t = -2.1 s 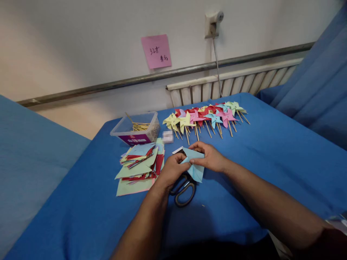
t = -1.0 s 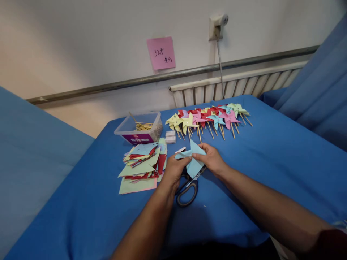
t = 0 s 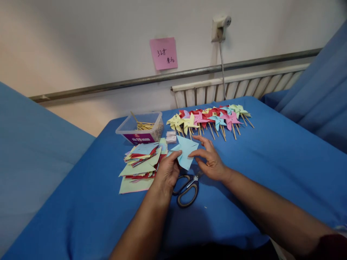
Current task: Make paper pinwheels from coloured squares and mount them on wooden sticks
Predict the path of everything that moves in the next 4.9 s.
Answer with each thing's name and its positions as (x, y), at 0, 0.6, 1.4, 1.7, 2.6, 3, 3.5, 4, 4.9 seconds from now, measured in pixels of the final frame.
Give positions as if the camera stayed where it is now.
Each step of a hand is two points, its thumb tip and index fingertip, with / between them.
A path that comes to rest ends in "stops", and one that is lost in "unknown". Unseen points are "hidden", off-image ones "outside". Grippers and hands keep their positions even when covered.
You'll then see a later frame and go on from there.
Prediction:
light blue paper pinwheel: (185, 151) (189, 153) (190, 152) (190, 153) (191, 154) (198, 166) (194, 155) (192, 156) (188, 153)
left hand: (184, 151)/(182, 147) (190, 154)/(188, 152) (193, 155)/(189, 152) (193, 155)/(189, 151) (192, 155)/(189, 152) (198, 165)/(193, 158) (195, 156)/(189, 151) (192, 156)/(189, 152) (187, 153)/(184, 150)
right hand: (198, 159)/(189, 157) (195, 155)/(197, 158) (195, 156)/(197, 159) (195, 156)/(197, 159) (195, 156)/(196, 152) (194, 164)/(194, 155) (194, 152)/(198, 147) (197, 152)/(198, 143) (195, 165)/(189, 160)

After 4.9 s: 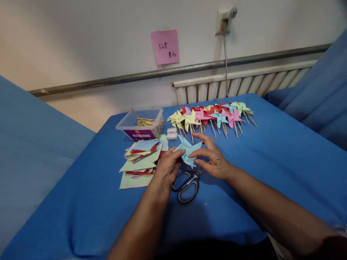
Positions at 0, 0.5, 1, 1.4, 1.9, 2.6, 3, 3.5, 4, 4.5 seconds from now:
left hand: (187, 150)/(185, 147) (187, 150)/(185, 147) (192, 151)/(187, 151) (194, 152)/(189, 152) (194, 152)/(189, 153) (194, 152)/(189, 152) (194, 151)/(189, 151) (197, 155)/(190, 151) (196, 153)/(193, 153) (191, 151)/(188, 148)
right hand: (196, 162)/(190, 157) (198, 161)/(190, 159) (194, 155)/(197, 157) (194, 154)/(198, 156) (193, 155)/(198, 157) (195, 154)/(198, 156) (196, 154)/(199, 152) (195, 154)/(197, 146) (195, 151)/(199, 146) (197, 148)/(199, 143)

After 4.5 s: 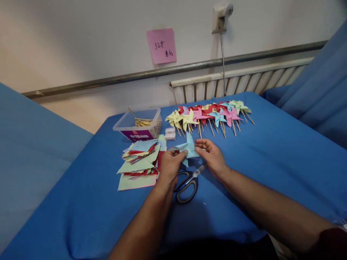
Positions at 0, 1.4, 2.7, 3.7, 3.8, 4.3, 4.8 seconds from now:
light blue paper pinwheel: (189, 149) (167, 142) (169, 142) (177, 143) (177, 143) (178, 144) (180, 144)
left hand: (189, 150)/(186, 148) (169, 143)/(167, 142) (171, 143)/(169, 142) (177, 143)/(176, 143) (177, 144)/(176, 144) (179, 144)/(178, 145) (180, 145)/(178, 144)
right hand: (195, 148)/(197, 143) (179, 154)/(176, 152) (178, 152)/(178, 151) (202, 154)/(199, 154) (201, 153)/(198, 153) (200, 156)/(200, 157) (197, 153)/(198, 155)

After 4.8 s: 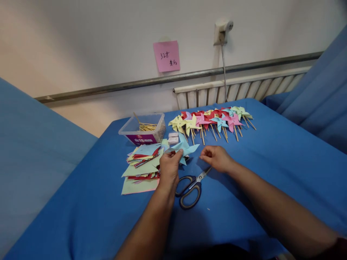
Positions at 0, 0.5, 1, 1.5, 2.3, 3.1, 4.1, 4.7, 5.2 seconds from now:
light blue paper pinwheel: (184, 148) (194, 150) (194, 151) (195, 151) (196, 150) (198, 152) (197, 151) (192, 148) (189, 146)
left hand: (185, 149)/(182, 148) (196, 155)/(192, 154) (196, 156)/(192, 156) (196, 156)/(193, 157) (197, 157)/(195, 157) (197, 158)/(195, 158) (196, 155)/(193, 154) (198, 157)/(198, 152) (195, 155)/(193, 150)
right hand: (200, 158)/(202, 159) (199, 155)/(199, 157) (199, 155)/(199, 157) (198, 156)/(200, 158) (199, 156)/(200, 158) (196, 156)/(198, 156) (196, 154)/(198, 155) (199, 152)/(197, 151) (194, 159)/(189, 151)

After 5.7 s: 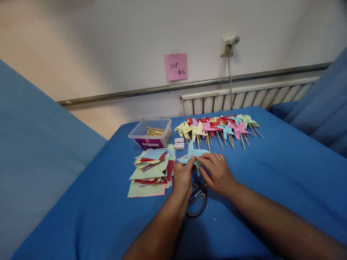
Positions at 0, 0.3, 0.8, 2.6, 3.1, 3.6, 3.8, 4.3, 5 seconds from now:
light blue paper pinwheel: (192, 155) (200, 161) (202, 162) hidden hidden (205, 170) (206, 167) (196, 159) (195, 156)
thin wooden stick: hidden hidden hidden hidden hidden hidden (165, 125) (209, 167) (205, 179)
left hand: (195, 156)/(195, 156) (202, 160)/(200, 163) (205, 163)/(203, 161) unknown
right hand: (201, 168)/(196, 159) (205, 159)/(207, 150) (204, 158)/(206, 155) (155, 142)/(157, 138) (156, 144)/(156, 142) unknown

